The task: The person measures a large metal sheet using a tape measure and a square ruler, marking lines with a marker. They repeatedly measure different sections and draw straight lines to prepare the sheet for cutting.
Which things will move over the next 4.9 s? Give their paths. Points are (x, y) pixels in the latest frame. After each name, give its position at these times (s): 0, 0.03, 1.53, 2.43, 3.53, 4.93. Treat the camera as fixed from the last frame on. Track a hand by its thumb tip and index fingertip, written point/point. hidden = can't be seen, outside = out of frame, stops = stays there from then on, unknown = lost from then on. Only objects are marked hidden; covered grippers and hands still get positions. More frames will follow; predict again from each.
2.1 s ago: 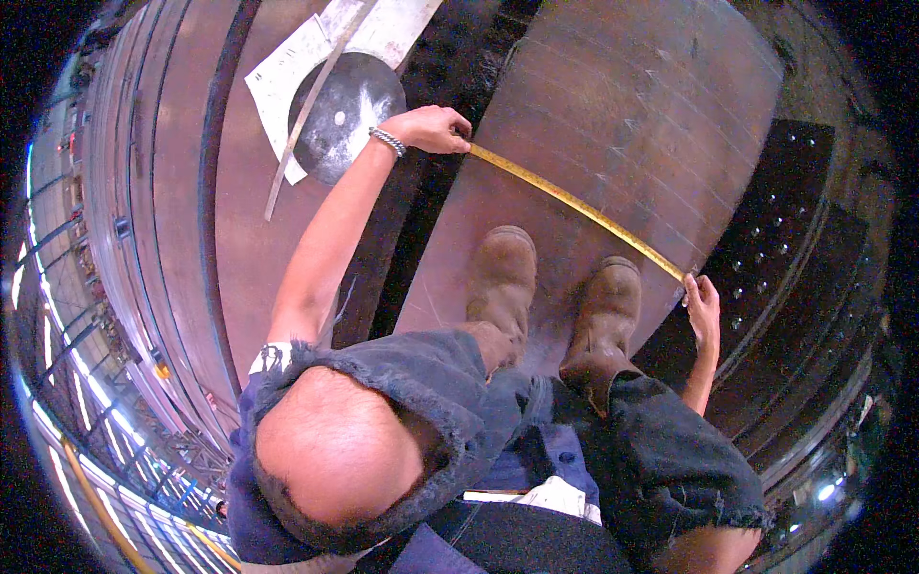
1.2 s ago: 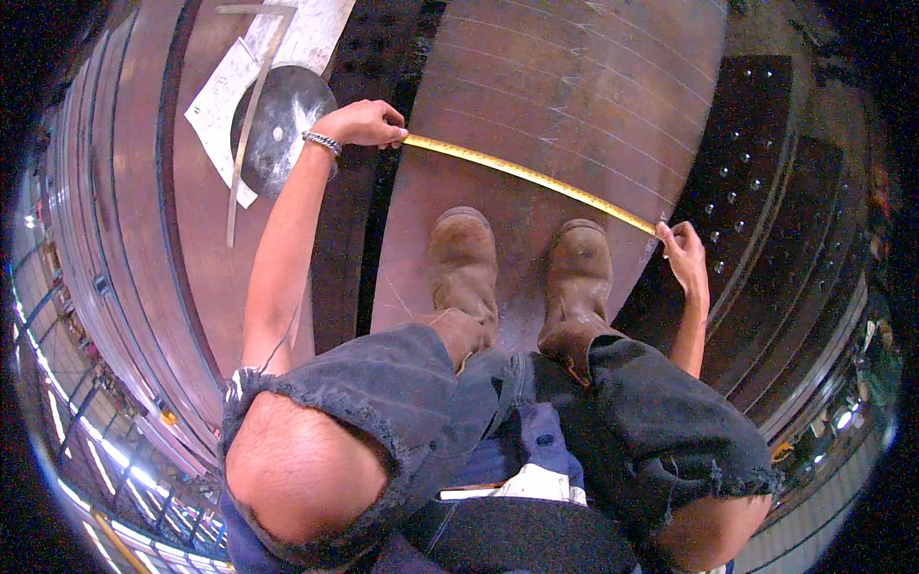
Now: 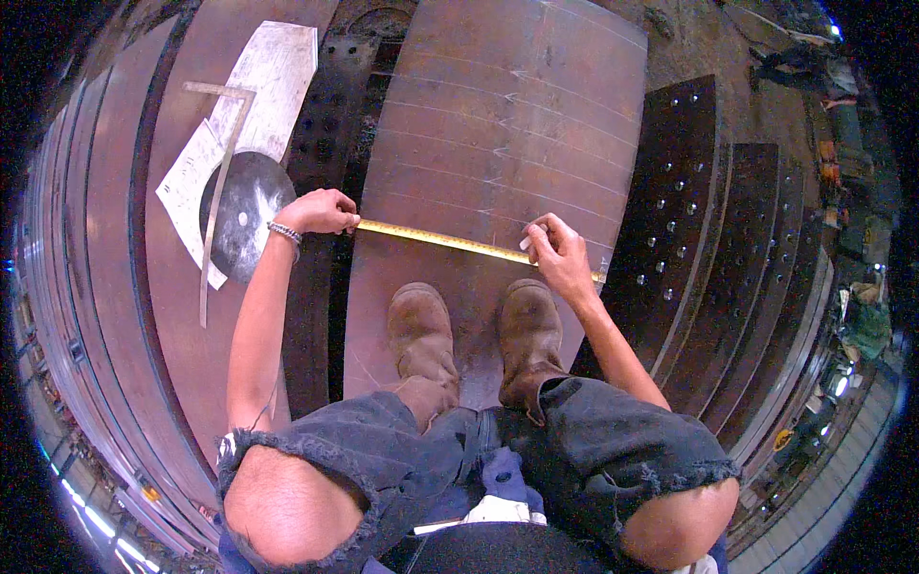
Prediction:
white chalk marker: (526, 243) (524, 244) (505, 244) stops
right hand: (530, 231)/(530, 233) (528, 232)/(530, 234) (508, 232)/(510, 239) (499, 232)/(503, 234) (499, 232)/(502, 237) (504, 225)/(505, 231)

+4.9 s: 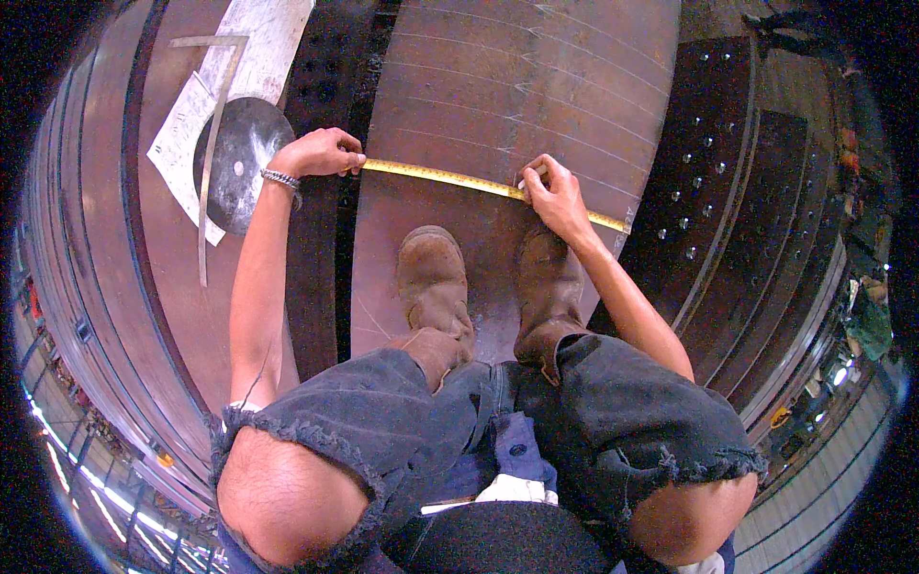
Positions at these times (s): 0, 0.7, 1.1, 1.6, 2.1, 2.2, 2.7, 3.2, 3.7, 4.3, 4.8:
yellow tape measure: (481, 184) (482, 184) (481, 185) (483, 185) (482, 184) (482, 184) (483, 185) (483, 185) (476, 193) (485, 196) (499, 98)
white chalk marker: (521, 184) (516, 187) (516, 185) (516, 187) (516, 177) (517, 177) (554, 150) (549, 160) (593, 164) (624, 173) (780, 180)
left hand: (363, 160)/(351, 167) (366, 160)/(351, 163) (366, 160)/(352, 163) (365, 159)/(349, 165) (364, 160)/(350, 164) (365, 160)/(352, 163) (364, 160)/(350, 165) (359, 160)/(348, 168) (357, 168)/(348, 170) (353, 168)/(343, 175) (327, 108)/(322, 117)
right hand: (526, 168)/(527, 174) (520, 172)/(522, 178) (522, 170)/(524, 174) (518, 174)/(522, 177) (517, 174)/(522, 175) (518, 170)/(523, 171) (557, 145)/(562, 145) (553, 152)/(556, 154) (601, 155)/(603, 153) (633, 167)/(626, 163) (795, 179)/(793, 167)

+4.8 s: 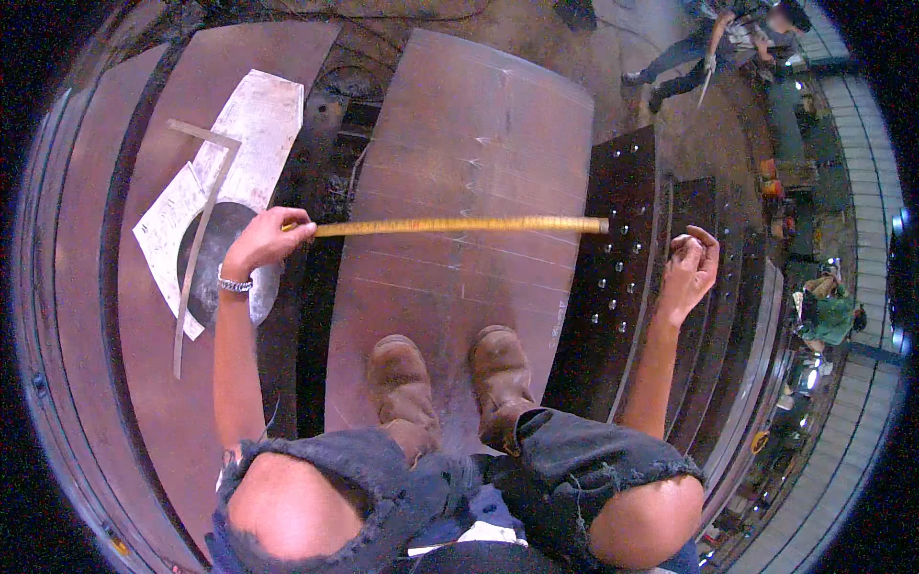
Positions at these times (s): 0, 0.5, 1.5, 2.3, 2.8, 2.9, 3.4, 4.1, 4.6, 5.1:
yellow tape measure: (448, 224) (412, 156) (488, 104) (501, 92) (495, 98) (493, 99) (502, 89) (501, 90) (504, 86) (508, 77)
white chalk marker: (678, 241) (710, 210) (598, 108) hidden hidden hidden hidden hidden hidden (605, 97)
left hand: (311, 228)/(303, 235) (266, 206)/(266, 215) (332, 80)/(316, 92) (401, 48)/(382, 53) (400, 52)/(381, 56) (401, 51)/(383, 55) (398, 54)/(381, 52) (398, 56)/(381, 54) (407, 54)/(385, 52) (406, 55)/(386, 54)
right hand: (690, 236)/(687, 227) (723, 205)/(717, 194) (599, 108)/(592, 117) (595, 122)/(593, 132) (586, 133)/(588, 141) (583, 135)/(586, 142) (597, 124)/(596, 133) (597, 127)/(598, 138) (602, 123)/(604, 131) (602, 93)/(602, 96)

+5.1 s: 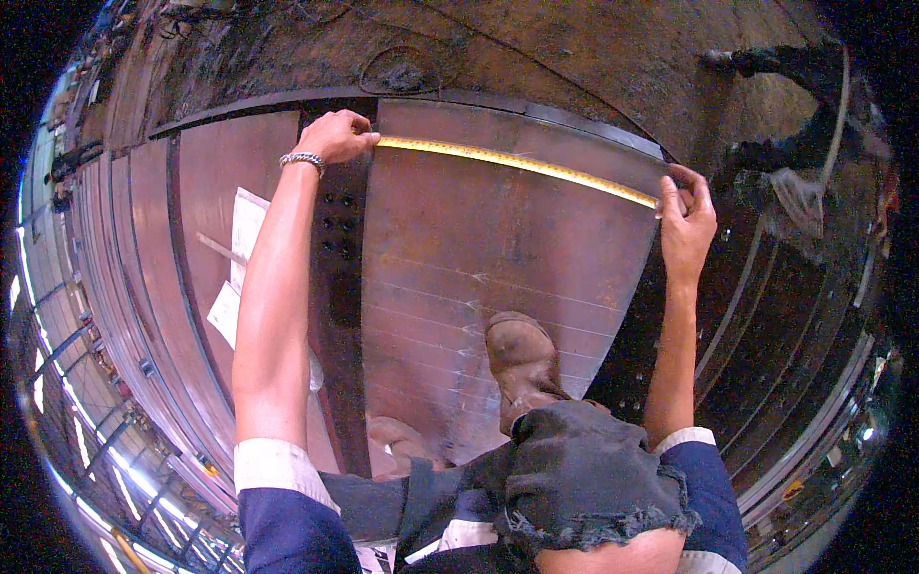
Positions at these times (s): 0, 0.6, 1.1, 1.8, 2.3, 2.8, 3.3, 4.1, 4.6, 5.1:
white chalk marker: (671, 184) (636, 168) (562, 157) (543, 150) (538, 153) stops
right hand: (666, 179)/(669, 178) (647, 160)/(632, 162) (566, 149)/(563, 151) (537, 146)/(540, 153) stops

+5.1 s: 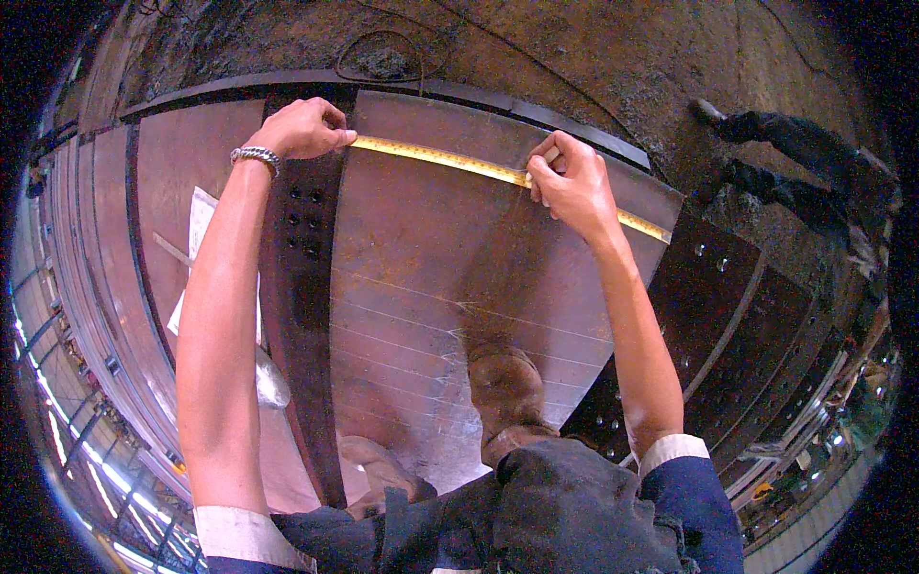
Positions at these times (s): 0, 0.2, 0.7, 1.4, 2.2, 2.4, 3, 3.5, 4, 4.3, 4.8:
yellow tape measure: (491, 169) (492, 170) (489, 170) (487, 169) (494, 170) (494, 169) (478, 164) (257, 154) (277, 208) (307, 304) (282, 346)
white chalk marker: (537, 169) (540, 164) (534, 173) (529, 174) (618, 163) (608, 168) (674, 183) (675, 187) (465, 268) (438, 277) (445, 269)
left hand: (353, 140)/(332, 127) (352, 138)/(333, 127) (350, 138)/(334, 129) (349, 138)/(335, 131) (352, 138)/(335, 123) (355, 139)/(336, 123) (330, 153)/(314, 150) (246, 253)/(262, 261) (303, 294)/(310, 297) (322, 294)/(317, 287) (271, 314)/(279, 318)
right hand: (534, 160)/(538, 163) (540, 143)/(550, 145) (538, 159)/(538, 165) (531, 161)/(536, 165) (606, 151)/(612, 155) (598, 157)/(602, 162) (665, 165)/(664, 171) (671, 170)/(668, 174) (445, 262)/(460, 258) (418, 273)/(432, 269) (427, 263)/(436, 265)

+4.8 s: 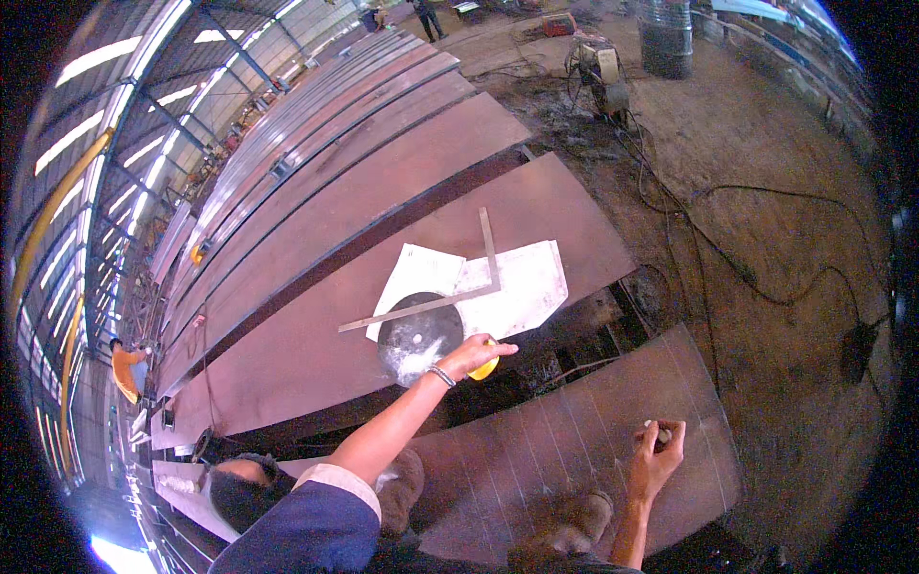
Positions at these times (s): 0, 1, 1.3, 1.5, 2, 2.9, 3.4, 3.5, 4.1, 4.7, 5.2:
yellow tape measure: (484, 367) (571, 429) (584, 432) (592, 430) (591, 437) (593, 444) (596, 448) (595, 446) (613, 447) stops
white chalk marker: (659, 432) (642, 430) (637, 433) hidden hidden hidden hidden hidden hidden hidden hidden
left hand: (518, 350)/(498, 354) (574, 447)/(578, 419) (586, 446)/(592, 424) (594, 444)/(599, 426) (596, 455)/(597, 433) (603, 461)/(601, 444) (604, 462)/(594, 447) (604, 462)/(593, 445) (616, 460)/(605, 443) stops
right hand: (657, 422)/(657, 427) (643, 426)/(642, 425) (638, 426)/(639, 421) (633, 433)/(637, 427) (607, 437)/(614, 446) (610, 437)/(614, 444) (608, 440)/(614, 447) (609, 440)/(614, 448) (619, 440)/(622, 446) stops

